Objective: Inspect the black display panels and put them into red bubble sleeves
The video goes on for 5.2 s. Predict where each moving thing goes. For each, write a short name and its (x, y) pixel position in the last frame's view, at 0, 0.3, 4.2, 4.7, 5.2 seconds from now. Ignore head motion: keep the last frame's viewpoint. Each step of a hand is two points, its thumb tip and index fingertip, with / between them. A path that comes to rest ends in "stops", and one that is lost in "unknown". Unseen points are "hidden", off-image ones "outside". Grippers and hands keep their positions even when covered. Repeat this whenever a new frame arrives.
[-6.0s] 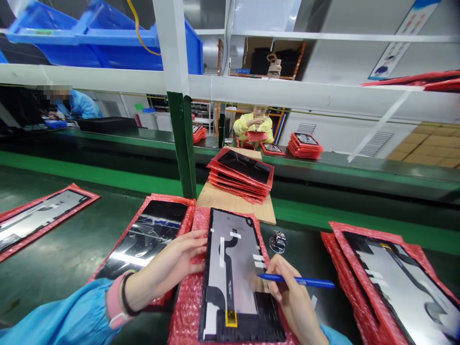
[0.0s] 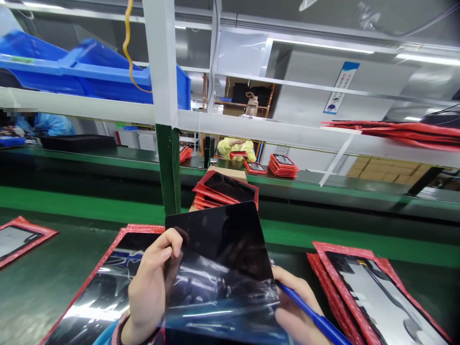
blue pen: (302, 319) (301, 318) (323, 269) (308, 261) (296, 254)
black display panel: (219, 276) (229, 281) (241, 296) (228, 297) (239, 296)
left hand: (172, 245)/(173, 260) (172, 258)/(183, 270) (212, 249)/(214, 219) (210, 251)/(212, 218) (206, 248)/(212, 217)

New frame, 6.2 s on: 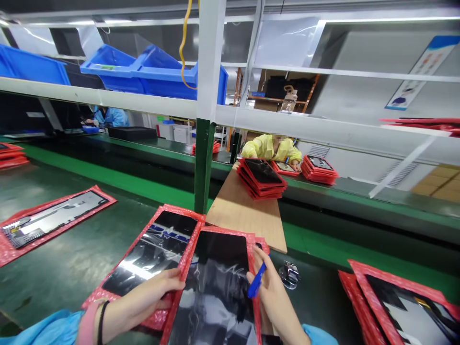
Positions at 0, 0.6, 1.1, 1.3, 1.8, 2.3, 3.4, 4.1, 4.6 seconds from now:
blue pen: (257, 280) (280, 295) (317, 307) (331, 313) (312, 309) outside (312, 328) (394, 337) (385, 328)
black display panel: (217, 289) (206, 280) (150, 253) stops
red bubble sleeve: (214, 287) (204, 279) (149, 256) (153, 256) (150, 253) stops
black display panel: hidden (249, 302) (249, 302) (249, 302) (249, 302) (249, 302) (253, 309) (275, 292) (281, 259)
left hand: (190, 280)/(191, 273) (199, 246)/(202, 233) (152, 233)/(155, 228) (157, 230)/(157, 220) (203, 264)/(207, 252) (207, 287)/(213, 270) (222, 275)/(224, 264) (245, 263)/(247, 234) (249, 236)/(234, 203)
right hand: (246, 270)/(251, 247) (273, 279)/(269, 262) (300, 280)/(281, 281) (317, 281)/(289, 269) (295, 285)/(291, 273) (315, 300)/(293, 312) (280, 303)/(294, 332) (348, 282)/(331, 281) (321, 274)/(306, 251)

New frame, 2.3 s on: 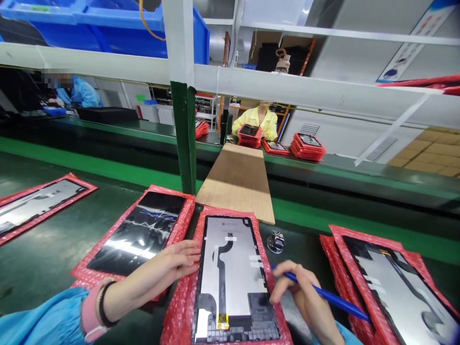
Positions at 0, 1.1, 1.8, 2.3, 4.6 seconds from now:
blue pen: (327, 296) (294, 284) (365, 284) (359, 278) (285, 267)
black display panel: (234, 278) (236, 276) (254, 259) (262, 226) (209, 184)
left hand: (196, 261)/(202, 245) (211, 248)/(213, 239) (231, 235)/(234, 208) (233, 209)/(220, 178) (171, 178)/(174, 176)
right hand: (297, 261)/(278, 273) (266, 267)/(278, 288) (329, 243)/(313, 244) (304, 238)/(291, 219) (257, 270)/(252, 215)

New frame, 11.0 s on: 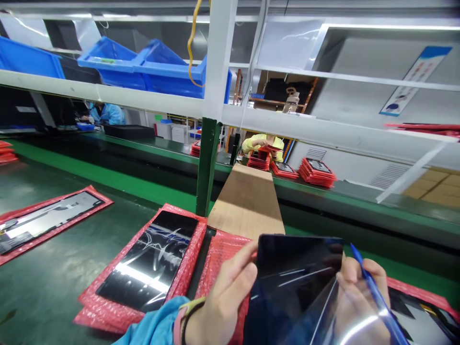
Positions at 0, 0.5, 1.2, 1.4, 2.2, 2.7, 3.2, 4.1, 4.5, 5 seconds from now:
blue pen: (377, 293) (385, 293) (354, 290) (312, 274) (298, 283) (329, 316) (306, 308) outside outside (319, 339)
black display panel: (296, 292) (313, 294) (282, 288) (262, 297) (252, 322) (145, 274) (155, 263) stops
red bubble sleeve: (223, 268) (223, 268) (223, 268) (208, 308) (246, 322) (142, 279) (153, 267) stops
left hand: (253, 259)/(268, 234) (279, 316)/(306, 281) (233, 267)/(245, 249) (205, 283)/(207, 267) (241, 301)/(241, 265) (145, 244)/(154, 225) (146, 217)/(143, 202) (214, 295)/(219, 272) (214, 288)/(216, 269) (245, 291)/(246, 277)
right hand: (338, 275)/(363, 268) (342, 279)/(381, 269) (311, 253)/(315, 247) (284, 253)/(289, 249) (277, 266)/(281, 258) (315, 298)/(314, 283) (302, 298)/(292, 276) (269, 321)/outside (268, 323)/outside (282, 312)/(285, 332)

